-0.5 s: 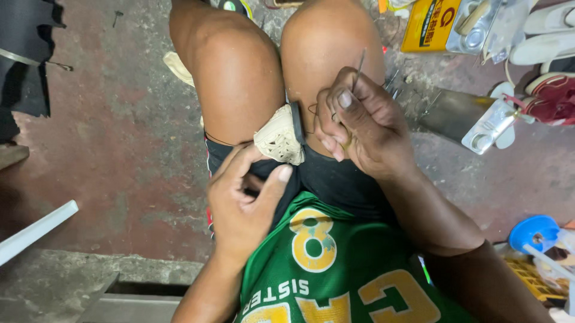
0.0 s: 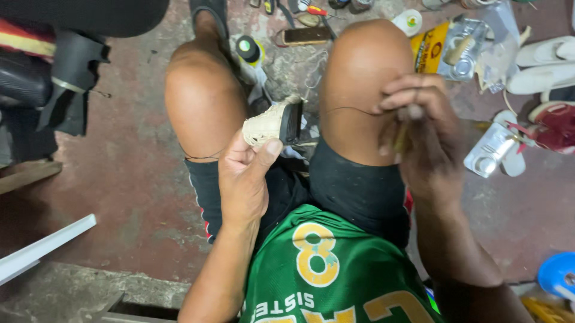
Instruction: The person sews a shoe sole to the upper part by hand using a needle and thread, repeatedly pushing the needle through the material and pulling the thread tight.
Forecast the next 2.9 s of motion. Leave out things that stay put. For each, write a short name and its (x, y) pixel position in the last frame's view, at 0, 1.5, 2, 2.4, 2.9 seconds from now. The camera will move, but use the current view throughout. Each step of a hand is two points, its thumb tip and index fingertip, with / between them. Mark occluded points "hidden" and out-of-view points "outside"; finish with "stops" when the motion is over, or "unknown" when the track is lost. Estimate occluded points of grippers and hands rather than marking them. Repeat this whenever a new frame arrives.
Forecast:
cream woven shoe with black sole: (273, 124) (270, 144) (283, 142) (292, 147) (295, 143)
sewing awl with wooden handle: (406, 121) (323, 164) (336, 160) (335, 161) (342, 150)
black sewing thread: (346, 109) (336, 119) (331, 114) (334, 121) (330, 111)
left hand: (277, 138)/(275, 112) (279, 155)/(275, 129) (301, 159)/(297, 135) (306, 169)/(301, 146) (307, 165)/(304, 148)
right hand: (417, 102)/(388, 103) (316, 161)/(297, 146) (327, 157)/(317, 151) (336, 164)/(323, 152) (345, 158)/(330, 147)

